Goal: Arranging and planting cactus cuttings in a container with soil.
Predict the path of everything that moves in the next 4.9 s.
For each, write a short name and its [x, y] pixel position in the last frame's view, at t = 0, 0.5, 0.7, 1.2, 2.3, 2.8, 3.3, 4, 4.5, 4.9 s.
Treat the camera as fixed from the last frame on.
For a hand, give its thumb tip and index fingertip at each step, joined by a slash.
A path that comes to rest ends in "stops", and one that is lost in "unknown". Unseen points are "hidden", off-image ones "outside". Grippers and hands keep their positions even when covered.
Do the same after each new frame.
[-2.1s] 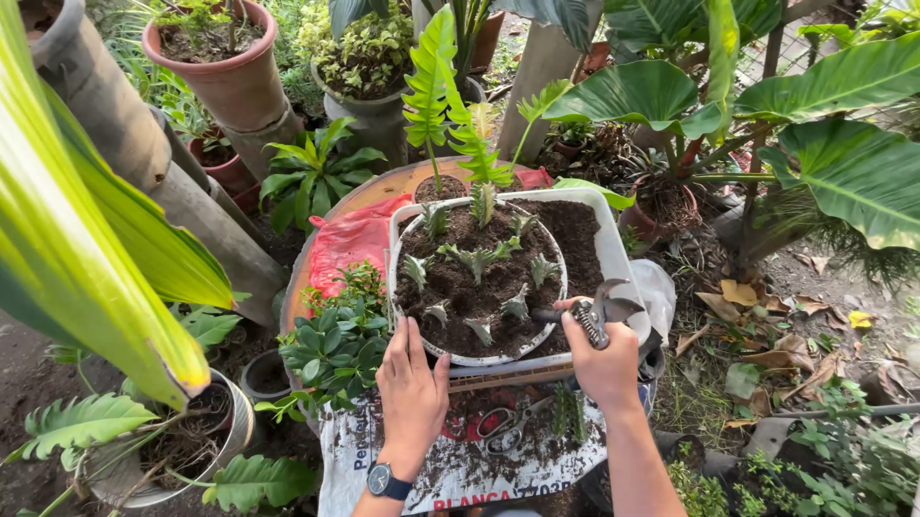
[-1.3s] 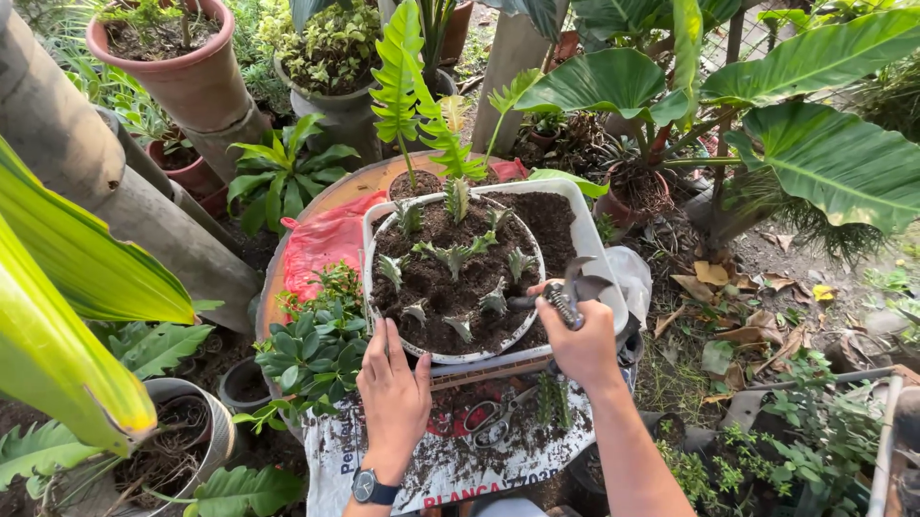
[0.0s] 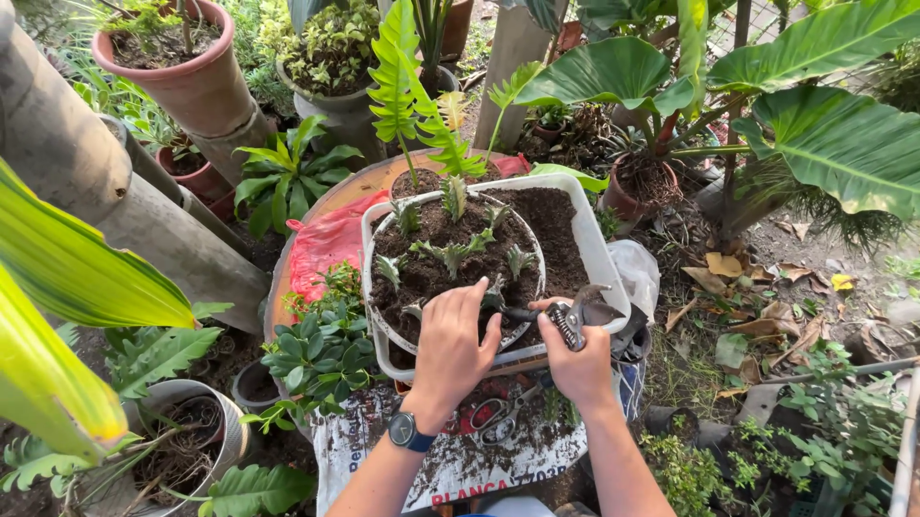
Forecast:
pruning shears with black handles: [566, 323] [566, 322] [565, 322] [570, 320] [543, 223] [514, 228] [509, 231] [527, 256] [546, 245] [571, 221]
left hand: [498, 318]/[482, 279] [493, 320]/[479, 289] [492, 321]/[483, 290] [494, 329]/[480, 298] [501, 331]/[491, 299] [500, 330]/[489, 297] stops
right hand: [544, 319]/[537, 307] [542, 316]/[536, 305] [542, 316]/[536, 304] [547, 310]/[541, 302] [525, 237]/[527, 226] [511, 249]/[516, 239] [504, 251]/[509, 242] [510, 265]/[507, 252] [525, 253]/[528, 238] [551, 230]/[551, 219]

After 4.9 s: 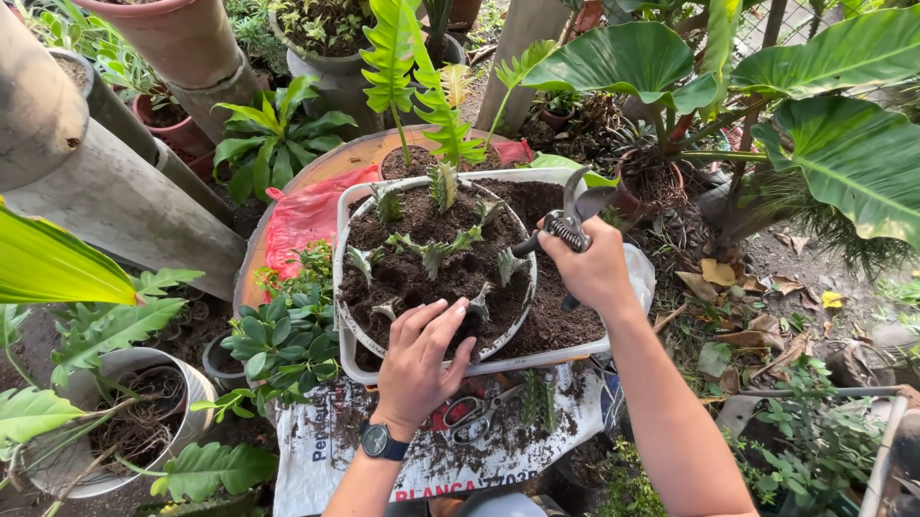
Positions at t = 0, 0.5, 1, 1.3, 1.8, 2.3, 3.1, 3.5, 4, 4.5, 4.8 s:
pruning shears with black handles: [565, 230] [573, 197] [548, 199] [538, 202] [540, 197] [568, 203] [563, 218] [548, 218] [589, 213] [584, 245] [572, 252]
right hand: [543, 237]/[544, 225] [548, 203]/[549, 196] [529, 209]/[535, 198] [522, 213]/[527, 206] [518, 210]/[518, 199] [545, 214]/[542, 203] [537, 230]/[533, 220] [529, 231]/[532, 221] [561, 223]/[555, 215] [570, 253]/[568, 256] [571, 236]/[579, 247]

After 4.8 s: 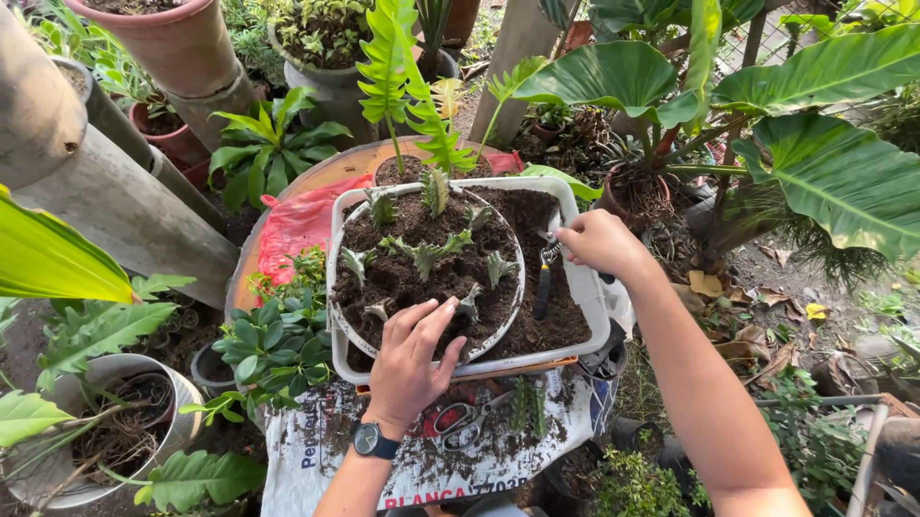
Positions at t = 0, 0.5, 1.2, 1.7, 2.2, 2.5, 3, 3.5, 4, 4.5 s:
pruning shears with black handles: [558, 248] [535, 246] stops
right hand: [557, 234]/[565, 245] [508, 228]/[507, 220] [492, 231]/[484, 194] [483, 243]/[474, 221] [483, 247]/[476, 229] [516, 207]/[478, 205] [499, 201]/[453, 210] [509, 206]/[478, 191] [490, 237]/[471, 193] [489, 237]/[479, 203]

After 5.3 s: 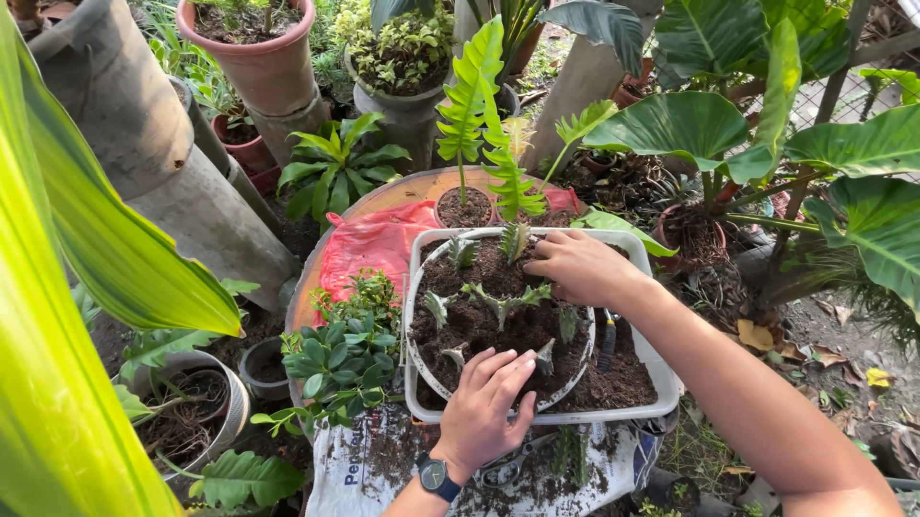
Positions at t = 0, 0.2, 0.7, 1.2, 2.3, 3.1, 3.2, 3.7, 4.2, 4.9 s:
left hand: [531, 394]/[530, 362] [529, 393]/[529, 361] [529, 391]/[531, 359] [530, 395]/[530, 354] [411, 274]/[419, 251] [425, 235]/[456, 245] [428, 235]/[455, 245] [451, 233]/[451, 226] [449, 234]/[448, 229] [445, 240]/[451, 239]
right hand: [560, 294]/[529, 271] [558, 292]/[528, 278] [561, 295]/[536, 286] [525, 265]/[503, 260] [457, 266]/[498, 287] [494, 205]/[517, 224] [474, 184]/[488, 203] [436, 217]/[467, 228] [441, 215]/[485, 214] [586, 213]/[564, 212]

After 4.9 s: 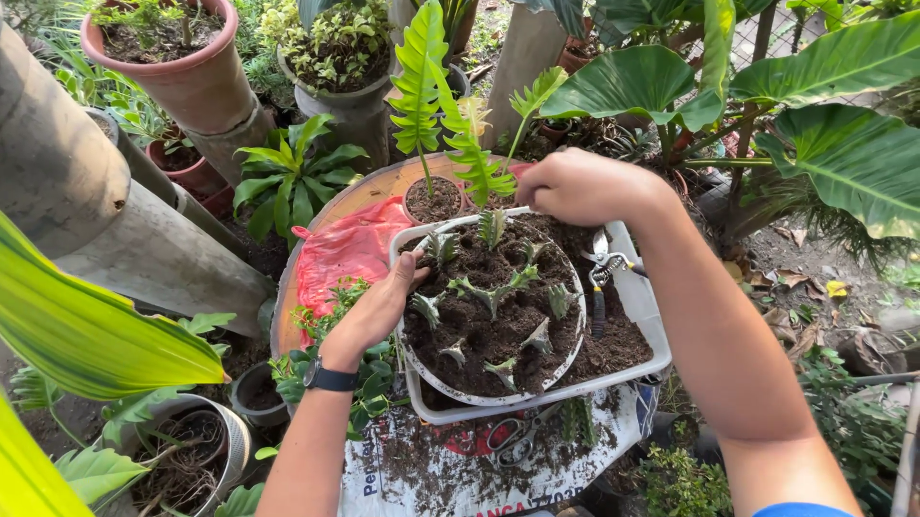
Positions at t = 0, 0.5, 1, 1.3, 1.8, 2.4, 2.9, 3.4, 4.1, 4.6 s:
round white pot of cactus cuttings: [492, 309] [492, 309] [477, 328] [479, 327] [479, 325] [480, 322] [482, 318] [480, 318] [485, 317] [489, 315]
left hand: [406, 257]/[416, 248] [385, 331]/[378, 315] [386, 329]/[377, 315] [384, 335]/[379, 307] [382, 337]/[348, 317] [389, 326]/[383, 308] [398, 305]/[386, 314] [389, 299]/[377, 316] [399, 306]/[380, 310] [418, 348]/[415, 327]
right hand: [543, 200]/[521, 202] [603, 323]/[598, 306] [573, 315]/[569, 307] [570, 319]/[567, 310] [583, 311]/[589, 296] [572, 310]/[571, 301] [558, 275]/[556, 275] [566, 272]/[563, 278] [569, 281]/[563, 290] [490, 385]/[469, 354]

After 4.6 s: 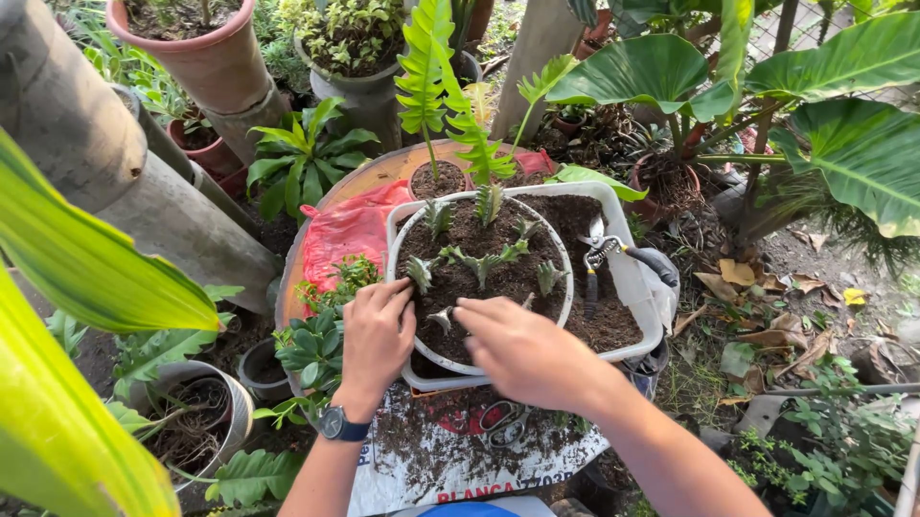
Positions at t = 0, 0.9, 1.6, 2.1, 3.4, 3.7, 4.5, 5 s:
left hand: [412, 308]/[410, 289] [413, 318]/[414, 307] [406, 320]/[413, 309] [409, 320]/[414, 294] [412, 323]/[421, 295] [425, 331]/[423, 311] [436, 329]/[425, 297] [432, 329]/[434, 313]
right hand: [475, 340]/[457, 311] [419, 321]/[452, 308] [411, 323]/[453, 314] [418, 323]/[461, 325] [397, 330]/[431, 313] [425, 320]/[446, 296] [443, 317]/[455, 260] [435, 328]/[449, 266]

